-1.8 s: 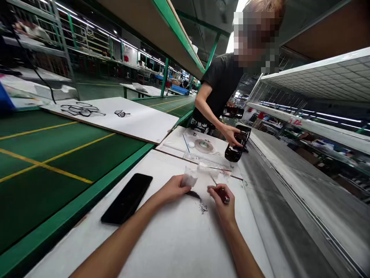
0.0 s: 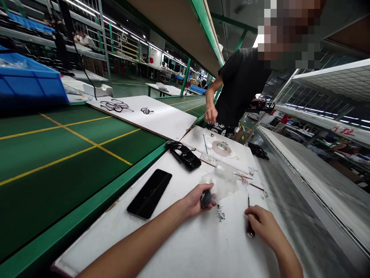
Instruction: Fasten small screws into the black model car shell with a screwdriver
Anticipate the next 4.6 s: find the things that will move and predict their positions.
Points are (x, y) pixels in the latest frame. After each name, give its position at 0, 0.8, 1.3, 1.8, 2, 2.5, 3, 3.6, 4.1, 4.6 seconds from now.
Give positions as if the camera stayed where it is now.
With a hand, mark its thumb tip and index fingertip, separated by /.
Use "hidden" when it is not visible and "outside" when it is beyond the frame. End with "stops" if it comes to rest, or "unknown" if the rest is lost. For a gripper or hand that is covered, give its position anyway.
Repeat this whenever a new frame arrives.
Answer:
clear plastic bag of screws: hidden (226, 199) (232, 171) (233, 175) stops
right hand: (249, 214)/(244, 214) (247, 205)/(243, 200) (241, 162)/(243, 164) (236, 198)/(233, 199) (248, 201)/(246, 199) (245, 203)/(248, 200) (244, 204)/(246, 201) (248, 208)/(243, 201) stops

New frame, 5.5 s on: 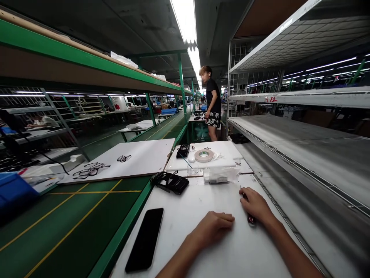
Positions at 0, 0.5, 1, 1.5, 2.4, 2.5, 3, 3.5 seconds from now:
red-handled screwdriver: (247, 207) (248, 205) (247, 207) (249, 209) (232, 212) stops
black model car shell: (171, 182) (171, 182) (172, 182) (174, 185) (192, 209) (193, 209) (202, 274) outside
left hand: (232, 226)/(237, 235) (237, 235)/(242, 231) (171, 178)/(162, 177) (174, 183)/(170, 184) (191, 204)/(185, 210) (191, 202)/(185, 208) (188, 224)/(177, 249) (187, 226)/(178, 254)
right hand: (244, 198)/(240, 195) (244, 198)/(240, 196) (243, 198)/(241, 197) (242, 197)/(244, 196) (205, 226)/(202, 221) (205, 224)/(202, 220) (210, 243)/(207, 230) (211, 252)/(211, 256)

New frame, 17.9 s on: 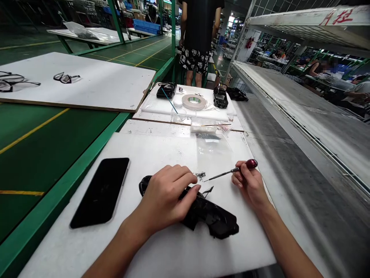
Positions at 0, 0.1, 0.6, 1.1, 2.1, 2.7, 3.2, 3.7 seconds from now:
red-handled screwdriver: (234, 171) (236, 170) (241, 178) (244, 180) (247, 183) (246, 185) (244, 186) (265, 170)
left hand: (196, 184)/(198, 187) (197, 184)/(198, 187) (201, 187)/(202, 179) (198, 183)/(202, 186) (200, 188)/(204, 191) (199, 190)/(202, 194) (204, 197)/(206, 185) (191, 224)/(190, 224)
right hand: (242, 165)/(238, 166) (243, 164)/(238, 166) (258, 180)/(253, 180) (262, 183)/(257, 183) (267, 188)/(261, 189) (267, 190)/(260, 189) (265, 192)/(257, 190) (286, 171)/(276, 169)

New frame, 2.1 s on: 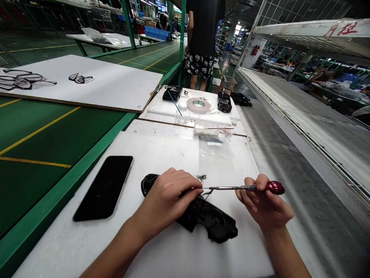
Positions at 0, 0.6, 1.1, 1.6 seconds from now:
red-handled screwdriver: (247, 188) (247, 190) (245, 190) (266, 175)
left hand: (200, 189)/(204, 192) (199, 191)/(202, 195) (204, 198)/(206, 186) (189, 224)/(189, 224)
right hand: (268, 193)/(262, 194) (268, 195)/(261, 194) (266, 198)/(257, 195) (288, 177)/(278, 175)

